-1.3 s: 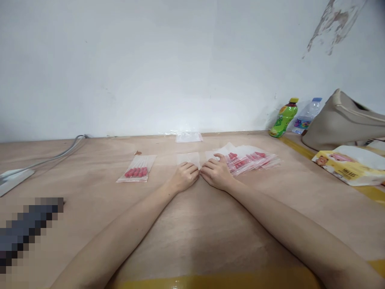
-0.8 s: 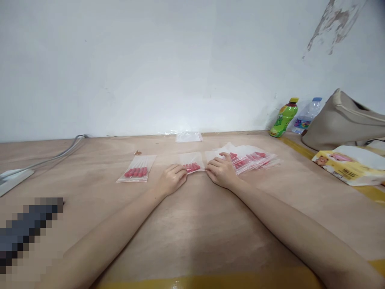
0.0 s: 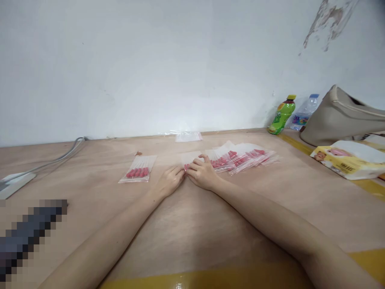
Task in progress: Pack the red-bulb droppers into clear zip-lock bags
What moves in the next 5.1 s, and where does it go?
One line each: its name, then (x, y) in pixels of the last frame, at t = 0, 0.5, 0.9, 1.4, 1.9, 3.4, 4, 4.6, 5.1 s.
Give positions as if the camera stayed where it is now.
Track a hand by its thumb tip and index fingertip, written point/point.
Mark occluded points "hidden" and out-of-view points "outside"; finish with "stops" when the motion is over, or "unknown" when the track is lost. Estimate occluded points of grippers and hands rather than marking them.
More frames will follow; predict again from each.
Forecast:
clear zip-lock bag of red-bulb droppers: (192, 163) (189, 163) (189, 162) (187, 164) (156, 161) (146, 165) stops
clear zip-lock bag of red-bulb droppers: (214, 160) (214, 160) (214, 160) (214, 160) (212, 160) (190, 161) stops
left hand: (185, 173)/(186, 174) (183, 174)/(182, 176) (182, 175)/(181, 177) (184, 174)/(187, 165) (146, 166)/(154, 161) (195, 174)/(198, 169) (201, 170)/(201, 173) (183, 175)/(181, 178) (182, 172)/(182, 173)
right hand: (189, 171)/(189, 174) (190, 171)/(192, 173) (204, 168)/(205, 171) (202, 172)/(202, 171) (210, 172)/(204, 168) (206, 167)/(206, 170) (205, 168)/(206, 170) (206, 169)/(206, 171) (208, 172)/(207, 164)

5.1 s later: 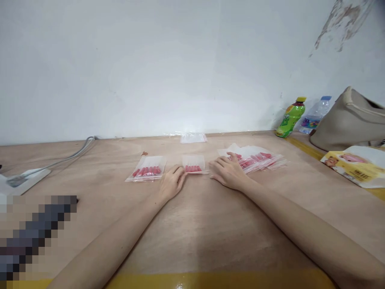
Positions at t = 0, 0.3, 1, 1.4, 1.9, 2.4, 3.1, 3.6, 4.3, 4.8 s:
clear zip-lock bag of red-bulb droppers: (194, 165) (189, 161) (160, 165) stops
clear zip-lock bag of red-bulb droppers: (229, 158) (229, 159) (195, 161) (194, 162) (195, 162) (195, 163) (196, 163) (195, 164) (180, 157) (167, 167)
clear zip-lock bag of red-bulb droppers: hidden hidden hidden hidden hidden hidden hidden (239, 159) (234, 161) (198, 163)
left hand: (186, 173)/(186, 174) (177, 164)/(177, 165) (149, 177)/(149, 178) (177, 182)/(181, 172) (193, 176)/(199, 168) (192, 175)/(197, 169) (204, 170)/(203, 173) (188, 173)/(185, 177) (170, 164)/(171, 165) (161, 182)/(160, 173)
right hand: (212, 173)/(212, 165) (216, 172)/(225, 165) (182, 180)/(182, 171) (208, 173)/(207, 166) (211, 168)/(209, 168) (212, 166)/(209, 170) (210, 169)/(210, 171) (210, 169)/(210, 172) (226, 174)/(226, 171) (188, 178)/(188, 166)

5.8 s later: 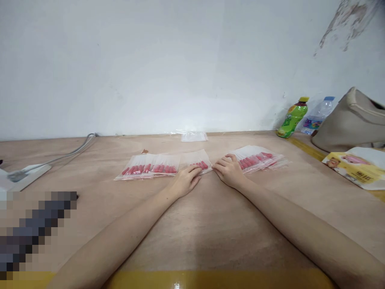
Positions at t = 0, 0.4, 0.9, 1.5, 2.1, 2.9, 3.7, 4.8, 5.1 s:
clear zip-lock bag of red-bulb droppers: (197, 162) (197, 162) (197, 163) (200, 164) (173, 160) (165, 163) stops
clear zip-lock bag of red-bulb droppers: hidden hidden hidden (245, 158) (229, 160) (201, 164) (200, 163) stops
left hand: (200, 176)/(204, 171) (209, 171)/(209, 171) (206, 171)/(205, 172) (188, 172)/(189, 175) (163, 169)/(167, 168) (191, 183)/(196, 172) (209, 175)/(211, 172) (192, 172)/(188, 176) (189, 169)/(190, 169)
right hand: (214, 166)/(213, 168) (213, 169)/(214, 171) (214, 170)/(214, 172) (217, 170)/(216, 173) (213, 174)/(216, 166) (219, 176)/(210, 165) (215, 170)/(214, 172) (216, 170)/(214, 173) (224, 170)/(226, 158)

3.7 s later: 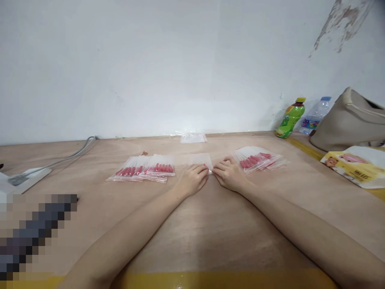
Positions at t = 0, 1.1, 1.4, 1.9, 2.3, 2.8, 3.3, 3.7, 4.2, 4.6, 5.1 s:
clear zip-lock bag of red-bulb droppers: (199, 165) (198, 165) (197, 163) (176, 158) (170, 166) (172, 165) (172, 165) (172, 165) (172, 165) (168, 165) (169, 163)
clear zip-lock bag of red-bulb droppers: (247, 159) (247, 159) (246, 158) (228, 162) (197, 162) (197, 163) (198, 163) (198, 163) (199, 163) (213, 164) (202, 165)
left hand: (207, 176)/(209, 173) (191, 174)/(187, 177) (187, 171)/(189, 170) (164, 164)/(166, 164) (170, 179)/(172, 171) (201, 177)/(203, 174) (203, 175)/(204, 172) (211, 170)/(209, 173) (206, 170)/(203, 173) (172, 173)/(173, 174) (204, 174)/(206, 171)
right hand: (214, 171)/(213, 173) (214, 171)/(213, 174) (223, 171)/(224, 159) (226, 173)/(226, 165) (196, 177)/(195, 165) (216, 170)/(210, 171) (215, 169)/(216, 173) (214, 170)/(216, 172) (216, 170)/(216, 173) (230, 164)/(231, 168) (218, 173)/(218, 171)

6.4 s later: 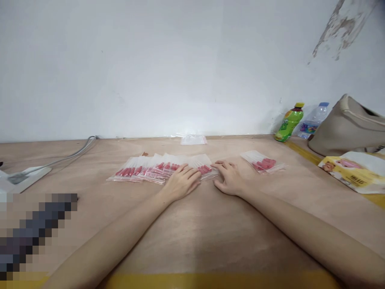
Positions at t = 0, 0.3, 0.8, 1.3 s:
left hand: (199, 181)/(201, 175) (202, 179)/(205, 174) (203, 179)/(204, 174) (211, 173)/(210, 176)
right hand: (215, 179)/(210, 166) (219, 174)/(212, 171) (218, 172)/(215, 175) (216, 172)/(215, 174)

